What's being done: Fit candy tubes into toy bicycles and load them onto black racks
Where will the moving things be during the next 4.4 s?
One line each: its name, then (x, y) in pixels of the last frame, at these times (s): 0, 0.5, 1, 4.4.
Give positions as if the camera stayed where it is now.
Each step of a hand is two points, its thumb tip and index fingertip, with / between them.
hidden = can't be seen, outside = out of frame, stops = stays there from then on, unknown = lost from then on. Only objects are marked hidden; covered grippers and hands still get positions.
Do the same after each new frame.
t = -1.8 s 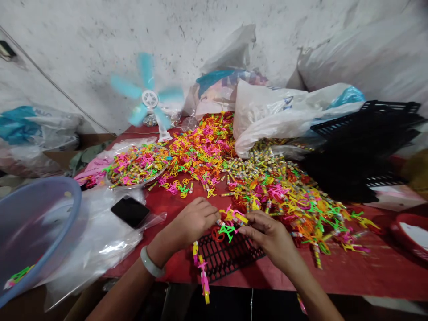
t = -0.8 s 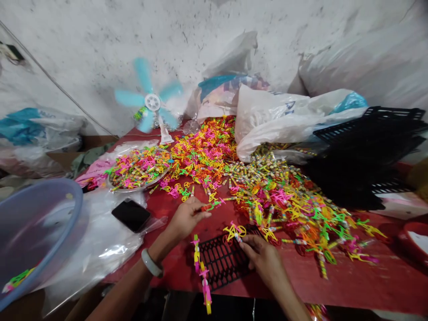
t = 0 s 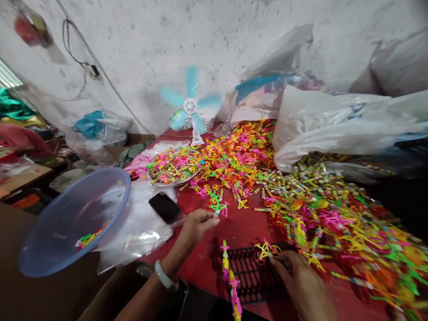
translucent blue plastic basin: (77, 220) (77, 220) (77, 220) outside
green toy bicycle with pink handlebars and red wheels: (218, 208) (268, 246) (230, 242) hidden
candy tube with white cap: (217, 214) (224, 230) (234, 253) (269, 271)
left hand: (221, 220)/(218, 223) (257, 260)/(265, 268) (235, 243)/(234, 247) outside
right hand: (273, 257)/(276, 261) (255, 258)/(254, 268) (229, 260)/(229, 261) (270, 280)/(271, 270)

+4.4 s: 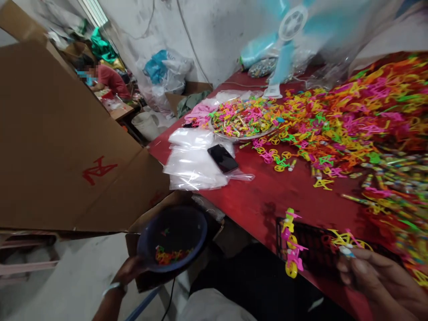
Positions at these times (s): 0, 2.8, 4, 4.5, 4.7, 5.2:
translucent blue plastic basin: (173, 238) (186, 220) hidden hidden (187, 215) (187, 215)
orange and red toy bicycle: hidden hidden (334, 161) (251, 174) hidden hidden
candy tube with white cap: (346, 252) (401, 283) (363, 246) (363, 249) (365, 250) (360, 250)
left hand: (154, 256)/(149, 257) (202, 226)/(201, 228) (323, 179)/(337, 177) (253, 177)/(258, 177) unknown
right hand: (349, 261)/(348, 253) (417, 296)/(392, 278) (366, 252)/(351, 238) (368, 255)/(353, 241) (358, 254)/(351, 243) (360, 259)/(352, 246)

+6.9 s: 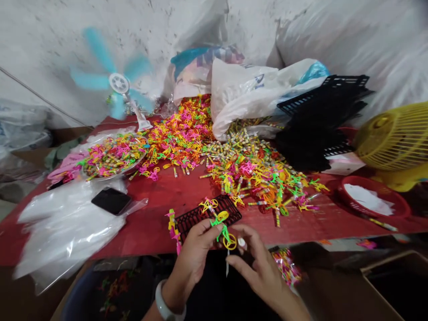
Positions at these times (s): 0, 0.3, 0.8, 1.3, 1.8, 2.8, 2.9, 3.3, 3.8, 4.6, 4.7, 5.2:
black plastic rack: (204, 219) (204, 219) (204, 219) (204, 219) (204, 219) (214, 217) (214, 218) (209, 222) (214, 220) (213, 220) (212, 220) (210, 216)
yellow toy bicycle with pink handlebars and red wheels: (209, 206) (209, 206) (209, 206) (209, 206) (209, 206) (209, 206) (209, 206) (210, 206) (199, 235) (190, 252) (190, 253) (186, 250)
green toy bicycle with yellow wheels: (224, 230) (226, 237) (222, 234) (224, 235) (212, 221) (181, 220) (180, 224) (178, 223) (174, 216) hidden hidden hidden
candy tube with white cap: (241, 243) (232, 234) (228, 234) (227, 240) (218, 224) hidden hidden hidden hidden hidden hidden hidden
left hand: (227, 225)/(225, 228) (227, 231)/(226, 236) (220, 230)/(219, 236) (218, 237)/(218, 238) (190, 219)/(194, 212) (177, 206)/(180, 206) (178, 207)/(181, 207) (179, 206)/(181, 207) (184, 215)/(180, 205) (189, 231)/(191, 234) (188, 231)/(189, 233) (184, 233)/(186, 232)
right hand: (232, 250)/(233, 231) (235, 237)/(230, 234) (231, 238)/(226, 236) (229, 248)/(224, 247) (220, 227)/(215, 222) (185, 224)/(178, 219) (185, 225)/(176, 219) (214, 214)/(216, 214) (192, 244)/(192, 235) (197, 253)/(182, 237) (197, 250)/(181, 239) (192, 237)/(187, 242)

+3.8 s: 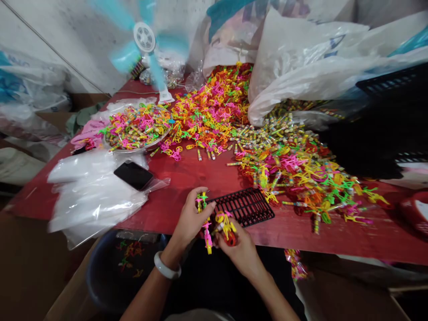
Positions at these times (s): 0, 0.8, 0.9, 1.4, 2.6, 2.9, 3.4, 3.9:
yellow toy bicycle with pink handlebars and red wheels: (226, 226) (219, 242) (218, 242) (216, 240) (212, 233) stops
left hand: (213, 203)/(207, 190) (220, 222)/(220, 224) (219, 221)/(217, 223) (212, 222)/(216, 222) (207, 192)/(211, 183) (216, 195)/(218, 195) (213, 195)/(216, 197) (212, 194)/(212, 189)
right hand: (219, 233)/(218, 223) (221, 242)/(208, 225) (222, 240)/(207, 227) (217, 226)/(211, 230) (214, 208)/(205, 203) (214, 206)/(204, 201) (247, 183)/(252, 178) (239, 184)/(242, 185)

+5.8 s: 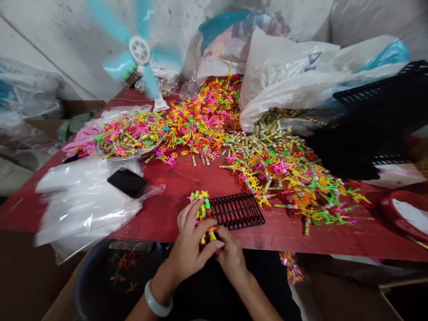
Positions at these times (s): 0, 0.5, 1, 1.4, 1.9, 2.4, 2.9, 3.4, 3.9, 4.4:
black plastic rack: (231, 212) (231, 213) (228, 209) (228, 207) (229, 206) (231, 215) (227, 224) (227, 223) (236, 221) (228, 222)
yellow toy bicycle with orange handlebars: (212, 235) (208, 231) (212, 229) (211, 228) (205, 223) (206, 233) (205, 243) stops
yellow toy bicycle with orange handlebars and yellow wheels: hidden hidden hidden hidden hidden (246, 182) (237, 199) (228, 204) (219, 207) (209, 207)
left hand: (218, 240)/(217, 223) (215, 233)/(214, 220) (212, 226)/(212, 212) (202, 224)/(211, 204) (210, 222)/(212, 215) (210, 229)/(213, 224) (205, 215)/(209, 202) (218, 197)/(222, 196) (217, 198)/(219, 190) (216, 210)/(215, 206)
right hand: (215, 238)/(207, 232) (211, 232)/(205, 230) (211, 228)/(205, 228) (210, 226)/(202, 223) (206, 225)/(199, 222) (251, 191)/(250, 191) (235, 202)/(237, 200) (219, 214)/(217, 208) (220, 214)/(213, 212) (246, 197)/(242, 192)

